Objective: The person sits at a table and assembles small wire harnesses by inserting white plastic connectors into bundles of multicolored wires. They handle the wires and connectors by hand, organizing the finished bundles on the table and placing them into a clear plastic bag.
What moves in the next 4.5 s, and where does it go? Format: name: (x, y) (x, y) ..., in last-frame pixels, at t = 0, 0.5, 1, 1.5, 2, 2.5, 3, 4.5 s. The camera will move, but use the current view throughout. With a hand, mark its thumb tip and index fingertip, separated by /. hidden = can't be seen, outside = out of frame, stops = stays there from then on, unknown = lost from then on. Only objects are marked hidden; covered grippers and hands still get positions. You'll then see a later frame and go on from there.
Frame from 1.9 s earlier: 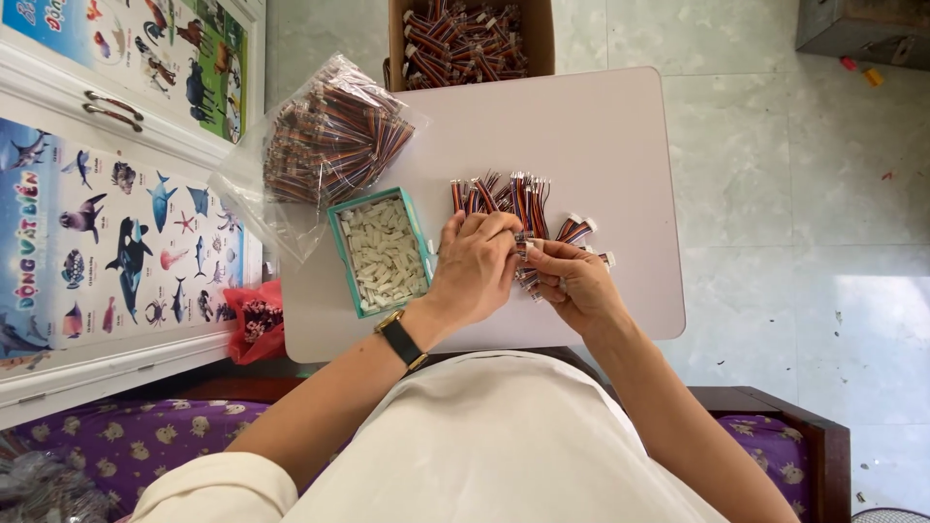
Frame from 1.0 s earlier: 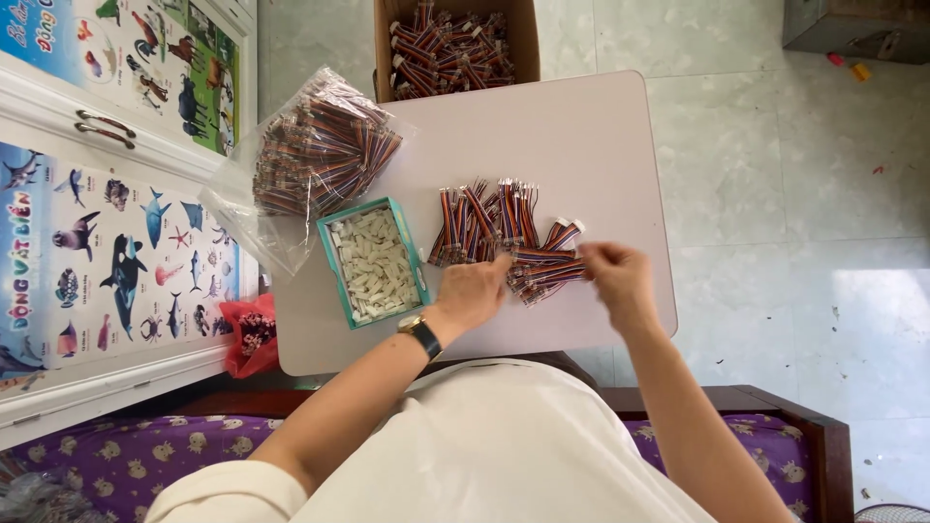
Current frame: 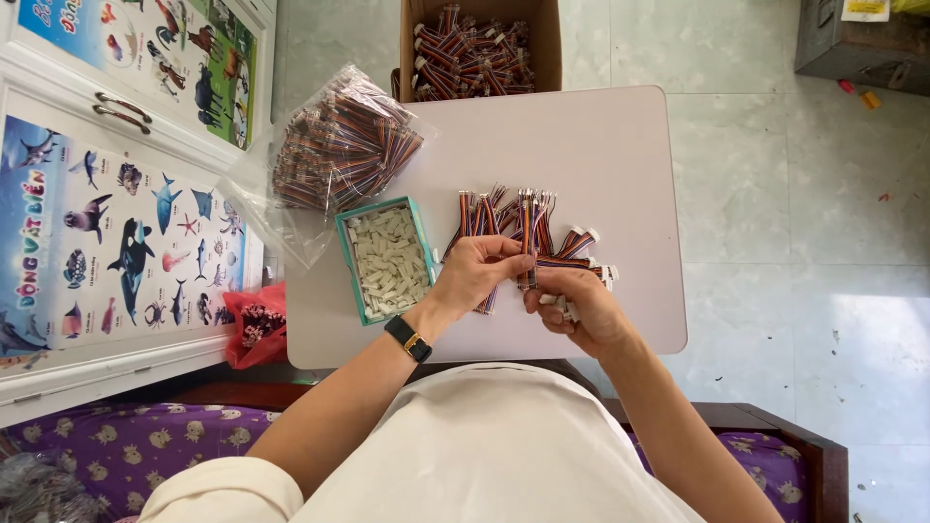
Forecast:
multicolored wire bundle: (529, 254) (505, 266) (502, 285) (500, 291) (487, 285) (482, 301) (482, 295) (472, 294)
left hand: (531, 263)/(530, 264) (517, 233)/(527, 232) (525, 260)/(535, 258) (523, 264)/(535, 263) (517, 255)/(524, 262) (514, 281)/(522, 282) (517, 297)/(522, 299) (516, 288)/(517, 294)
right hand: (545, 272)/(528, 279) (530, 293)/(518, 293) (540, 231)/(529, 246) (537, 233)/(521, 236) (520, 229)/(511, 235) (527, 273)/(515, 250) (532, 281)/(524, 264) (543, 281)/(528, 259)

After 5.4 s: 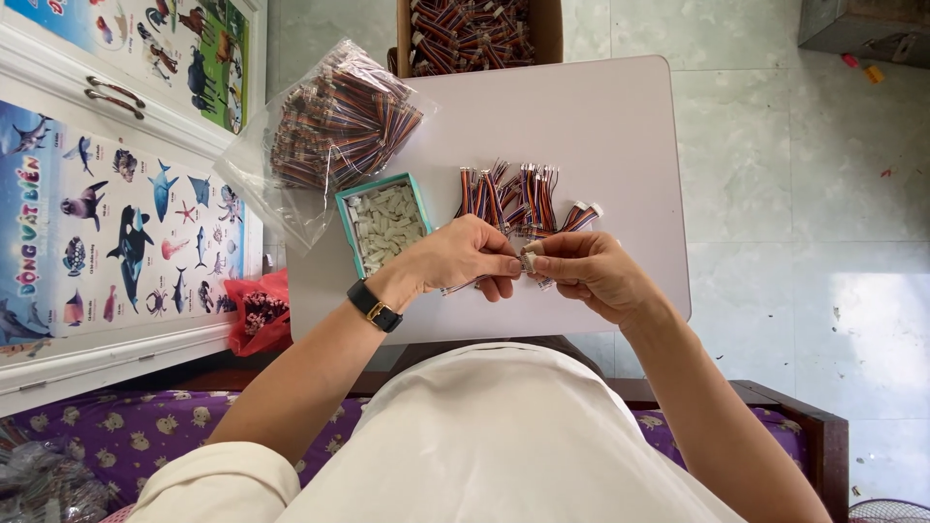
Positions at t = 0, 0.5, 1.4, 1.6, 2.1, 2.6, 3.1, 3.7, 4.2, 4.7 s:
multicolored wire bundle: (477, 278) (503, 259) (508, 246) (510, 241) (575, 243) (574, 244) (574, 244) (574, 244) hidden hidden
multicolored wire bundle: hidden hidden hidden hidden (498, 247) (510, 258) (531, 252) (510, 256) (498, 279) (486, 293)
left hand: (523, 269)/(521, 274) (519, 261)/(519, 280) (512, 255)/(508, 257) (514, 249)/(508, 259) (507, 284)/(491, 281) (520, 269)/(497, 287) (521, 242)/(530, 267) (508, 219)/(521, 217) (525, 250)/(532, 254) (512, 275)/(519, 281)
right hand: (538, 264)/(532, 250) (528, 262)/(532, 248) (529, 253)/(529, 241) (524, 249)/(524, 238) (609, 233)/(616, 233) (527, 267)/(504, 281) (545, 264)/(535, 279) (523, 290)/(514, 288) (545, 225)/(533, 231) (537, 264)/(525, 240)

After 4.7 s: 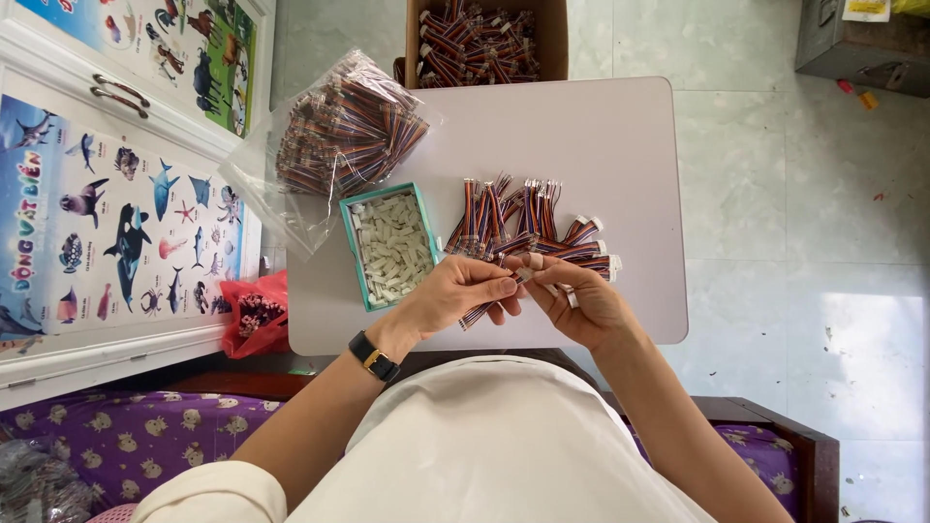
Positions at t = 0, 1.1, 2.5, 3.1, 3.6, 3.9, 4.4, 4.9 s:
multicolored wire bundle: (487, 302) (485, 298) (474, 295) (482, 299) (508, 270) (512, 265) (561, 277) (591, 271)
multicolored wire bundle: hidden hidden hidden hidden hidden hidden (487, 286) (512, 276)
left hand: (514, 285)/(521, 291) (523, 293)/(528, 298) (517, 290)/(520, 290) (525, 295)/(521, 296) (521, 282)/(519, 299) (518, 274)/(517, 290) (482, 266)/(477, 274) (522, 278)/(504, 287)
right hand: (539, 275)/(527, 251) (535, 273)/(524, 267) (544, 281)/(536, 267) (540, 288)/(538, 277) (533, 275)/(532, 268) (533, 275)/(534, 265) (592, 274)/(595, 268) (519, 297)/(516, 316)

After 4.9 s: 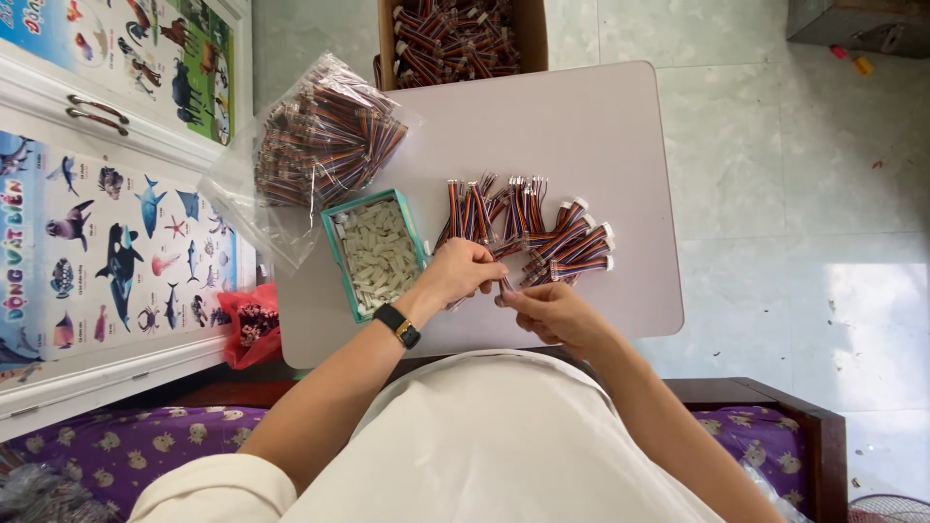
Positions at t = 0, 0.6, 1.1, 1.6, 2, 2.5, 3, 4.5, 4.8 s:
multicolored wire bundle: (498, 273) (500, 256) (495, 292) (481, 294) (472, 288) (477, 299) (475, 300) (492, 274) (486, 287)
left hand: (508, 274)/(491, 284) (507, 246)/(521, 244) (511, 259)/(524, 258) (512, 268)/(516, 273) (494, 261)/(505, 263) (505, 282)/(512, 283) (509, 294)/(519, 296) (511, 279)/(513, 292) (511, 270)/(510, 286)
right hand: (505, 294)/(504, 313) (511, 289)/(508, 302) (548, 261)/(533, 261) (522, 239)/(516, 243) (538, 276)/(519, 247) (523, 262)/(515, 253) (536, 282)/(525, 264) (524, 273)/(526, 263) (529, 268)/(525, 255)

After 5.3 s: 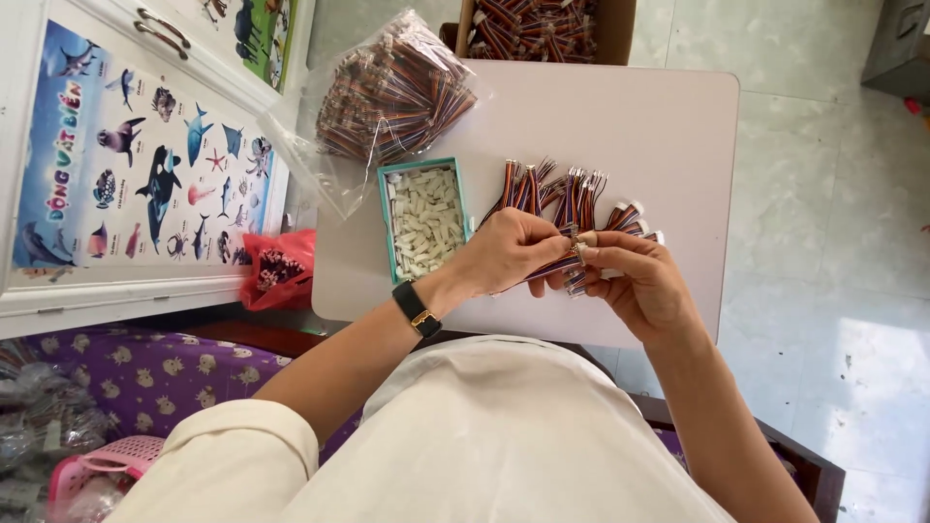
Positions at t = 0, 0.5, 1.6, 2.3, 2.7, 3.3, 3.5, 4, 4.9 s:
multicolored wire bundle: (545, 269) (545, 250) (537, 272) (548, 265) (554, 268) (554, 260) (554, 261) (555, 266) (555, 251)
left hand: (565, 248)/(564, 271) (571, 247)/(569, 274) (573, 267)/(571, 277) (572, 249)/(575, 266) (560, 262)/(563, 256) (569, 264)/(560, 262) (568, 258)/(557, 263) (573, 268)/(564, 257) (563, 257)/(558, 265)
right hand: (591, 252)/(584, 238) (588, 251)/(582, 241) (581, 268)/(581, 256) (584, 264)/(583, 252) (591, 264)/(581, 256) (585, 265)/(580, 256) (585, 267)/(580, 258) (587, 272)/(582, 262) (578, 260)/(578, 251)

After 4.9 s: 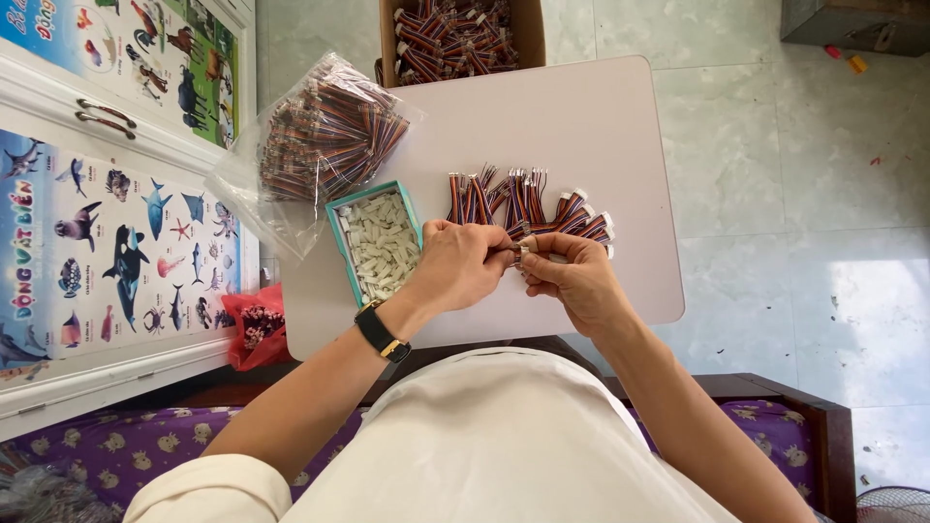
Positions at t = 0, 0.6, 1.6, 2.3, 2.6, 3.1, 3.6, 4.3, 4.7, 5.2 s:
multicolored wire bundle: (501, 251) (499, 255) (578, 253) (578, 253) hidden hidden hidden hidden hidden hidden
multicolored wire bundle: hidden hidden (501, 259) (491, 251) (500, 280) (477, 272) (483, 295) (479, 292) (477, 294) (468, 289)
left hand: (510, 255)/(507, 264) (516, 262)/(510, 271) (495, 265)/(493, 273) (490, 223)/(505, 222) (517, 255)/(530, 253) (494, 236)/(504, 234) (513, 282)/(524, 277) (512, 280)/(520, 283) (513, 290)/(522, 292) (502, 280)/(509, 284)
right hand: (523, 256)/(523, 247) (525, 258)/(526, 249) (501, 286)/(493, 295) (497, 276)/(496, 285) (528, 225)/(515, 237) (546, 227)/(508, 207) (534, 244)/(516, 222) (528, 270)/(513, 252) (523, 268)/(503, 241) (541, 263)/(526, 252)

